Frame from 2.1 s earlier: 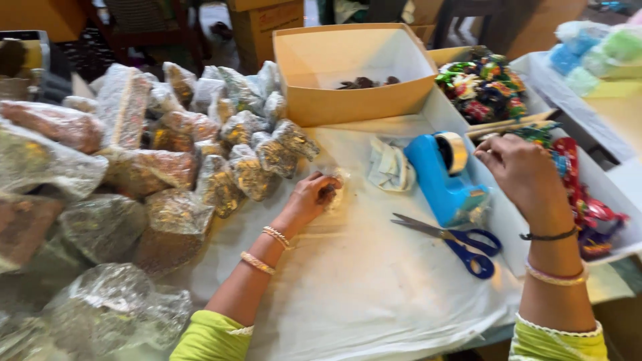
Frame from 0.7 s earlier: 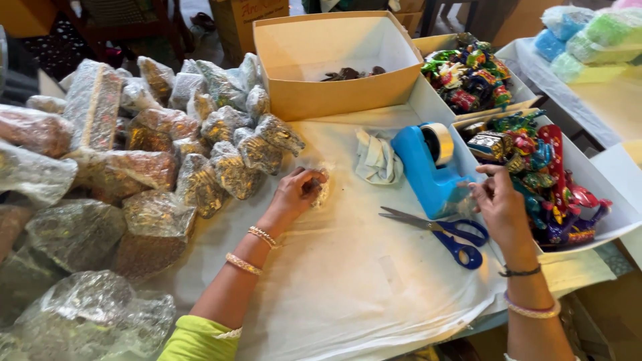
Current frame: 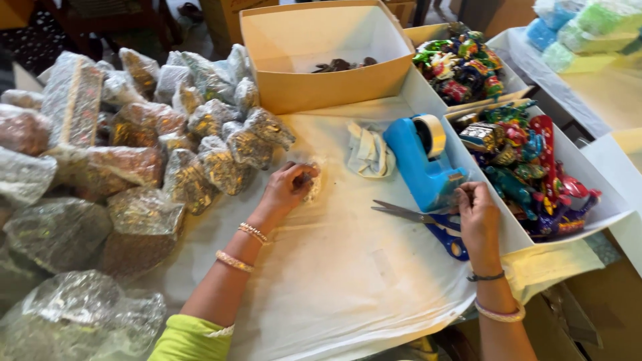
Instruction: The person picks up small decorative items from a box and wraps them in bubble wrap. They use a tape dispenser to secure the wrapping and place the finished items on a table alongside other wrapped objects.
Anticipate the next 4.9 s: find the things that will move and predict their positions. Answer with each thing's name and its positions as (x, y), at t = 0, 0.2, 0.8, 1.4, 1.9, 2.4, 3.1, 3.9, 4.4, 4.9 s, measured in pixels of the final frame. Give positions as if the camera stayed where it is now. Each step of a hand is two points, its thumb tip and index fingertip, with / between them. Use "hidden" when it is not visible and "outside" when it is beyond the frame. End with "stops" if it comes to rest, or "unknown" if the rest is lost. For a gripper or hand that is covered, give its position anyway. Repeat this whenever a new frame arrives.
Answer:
small bubble-wrapped figurine: (312, 183) (311, 183) (313, 184) (312, 184) (309, 185) (311, 185) (313, 180) (304, 166) (316, 173) (317, 175)
left hand: (310, 183)/(313, 173) (311, 183)/(314, 173) (312, 184)/(315, 174) (311, 184)/(314, 173) (312, 185)/(311, 172) (311, 184)/(306, 168) (308, 176)/(301, 166) (317, 181)/(295, 137) (319, 186)/(314, 149) (319, 182)/(317, 165)
right hand: (458, 188)/(460, 190) (457, 189)/(461, 192) (457, 192)/(464, 193) (375, 188)/(379, 182) (310, 179)/(317, 170) (313, 178)/(324, 165) (321, 180)/(323, 163) (320, 180)/(320, 150) (318, 179)/(318, 165) (323, 174)/(318, 157)

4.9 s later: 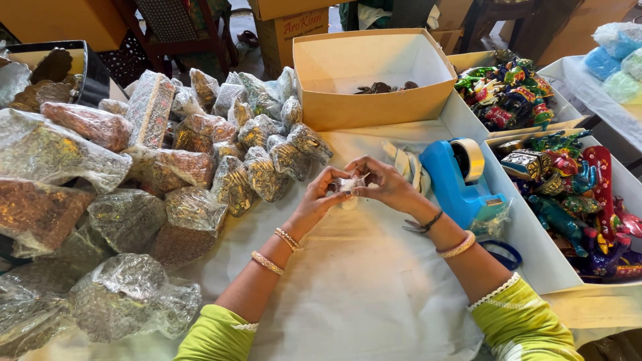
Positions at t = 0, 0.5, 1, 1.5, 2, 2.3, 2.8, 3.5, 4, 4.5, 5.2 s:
left hand: (349, 195)/(348, 179) (360, 199)/(350, 178) (364, 204)/(354, 181) (356, 199)/(351, 187) (351, 191)/(347, 187) (349, 192)/(348, 187) (351, 191)/(339, 178) (357, 201)/(349, 179) (355, 196)/(352, 182) (345, 199)/(343, 178) (359, 206)/(359, 187)
right hand: (353, 188)/(349, 172) (354, 185)/(355, 174) (359, 189)/(357, 174) (363, 185)/(364, 172) (360, 186)/(365, 170) (359, 191)/(360, 171) (360, 196)/(344, 187) (359, 192)/(354, 186) (364, 206)/(353, 189) (348, 199)/(341, 189) (368, 176)/(364, 167)

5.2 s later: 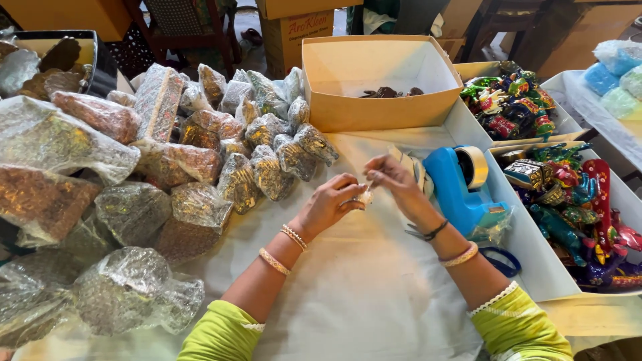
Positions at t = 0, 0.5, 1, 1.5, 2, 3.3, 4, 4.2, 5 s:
small bubble-wrapped figurine: (362, 197) (360, 192) (361, 193) (360, 192) (361, 193) (356, 192) (355, 194) (354, 193) (343, 185)
left hand: (364, 208)/(364, 188) (359, 202)/(367, 187) (357, 202)/(360, 194) (361, 202)/(353, 195) (366, 201)/(353, 183) (358, 196)/(354, 180) (353, 195)/(351, 178) (352, 194)/(350, 179) (333, 171)/(338, 170)
right hand: (373, 178)/(369, 169) (367, 184)/(352, 177) (366, 187)/(356, 180) (362, 193)/(356, 184) (364, 188)/(358, 180) (361, 186)/(356, 180) (363, 187)/(355, 180) (363, 190)/(355, 181) (479, 189)/(486, 180)

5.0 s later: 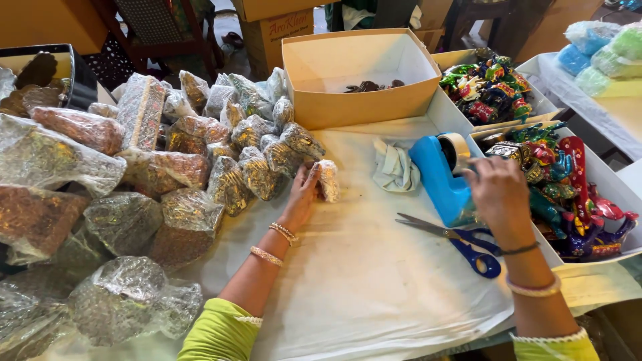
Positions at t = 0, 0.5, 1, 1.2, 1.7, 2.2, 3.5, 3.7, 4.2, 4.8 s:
small bubble-wrapped figurine: (328, 180) (330, 185) (329, 187) (330, 186) (331, 188) (335, 188) (338, 189) (340, 189) (338, 186) (329, 172)
left hand: (317, 167)/(322, 165) (321, 170)/(323, 169) (321, 170)/(323, 168) (323, 170)/(325, 169) (329, 173)/(326, 168) (334, 175)/(327, 168) (339, 181)/(327, 170) (338, 181)/(327, 171) (329, 176)/(331, 170) (332, 183)/(331, 169)
right hand: (459, 173)/(466, 164) (469, 181)/(479, 180) (484, 182)/(483, 178) (486, 200)/(502, 181) (487, 206)/(486, 206) (476, 208)/(480, 210) (349, 177)/(351, 173) (350, 177)/(343, 167) (349, 183)/(339, 164) (348, 175)/(332, 189)

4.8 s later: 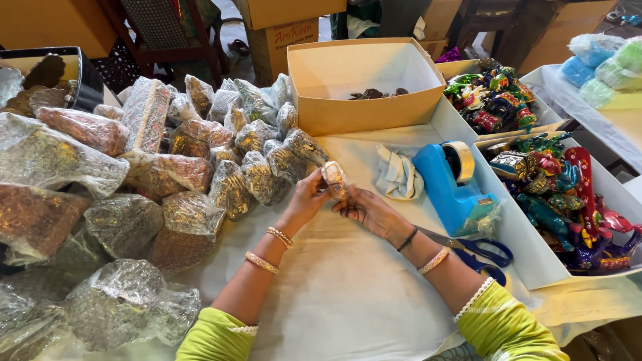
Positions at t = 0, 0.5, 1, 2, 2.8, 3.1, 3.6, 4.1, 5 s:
small bubble-wrapped figurine: (335, 180) (331, 180) (336, 180) (222, 110) (184, 136) (178, 139) (179, 142) (173, 144) (173, 144)
left hand: (338, 191)/(337, 177) (337, 185)/(334, 179) (342, 197)/(335, 173) (242, 121)/(218, 111) (180, 137)/(163, 114) (163, 123)/(162, 122) (161, 121)/(160, 121) (326, 138)/(323, 140) (353, 186)/(353, 180)
right hand: (354, 184)/(337, 196) (345, 189)/(337, 200) (350, 188)/(341, 187) (361, 178)/(345, 184) (362, 179)/(346, 184) (361, 179)/(346, 185) (360, 179)/(345, 185) (360, 178)/(355, 181) (337, 87)/(340, 79)

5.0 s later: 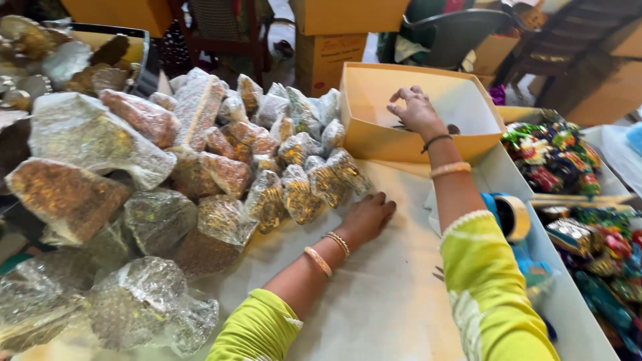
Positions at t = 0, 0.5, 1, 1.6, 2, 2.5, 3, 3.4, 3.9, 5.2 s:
copper-colored figurine: hidden hidden hidden (428, 107) (382, 176) (382, 185) (373, 175) (366, 167) (373, 178) (395, 184)
white wiping cloth: (431, 209) (431, 209) (431, 209) (431, 209) (431, 209) (431, 209) (379, 174) (363, 189) (414, 172) (397, 208)
left hand: (389, 216)/(390, 211) (388, 219)/(390, 210) (388, 218)/(388, 212) (394, 214)/(392, 208) (378, 174)/(391, 169) (369, 166)/(388, 174) (360, 161)/(383, 161) (347, 147)/(369, 161) (351, 149)/(379, 164) (399, 188)/(399, 178)
right hand: (389, 110)/(393, 102) (382, 134)/(373, 127) (389, 117)/(398, 114) (442, 82)/(431, 97) (389, 159)/(387, 162) (430, 191)/(430, 194) (369, 191)/(373, 166) (368, 211)/(359, 199) (435, 159)/(423, 152) (417, 178)/(407, 183)

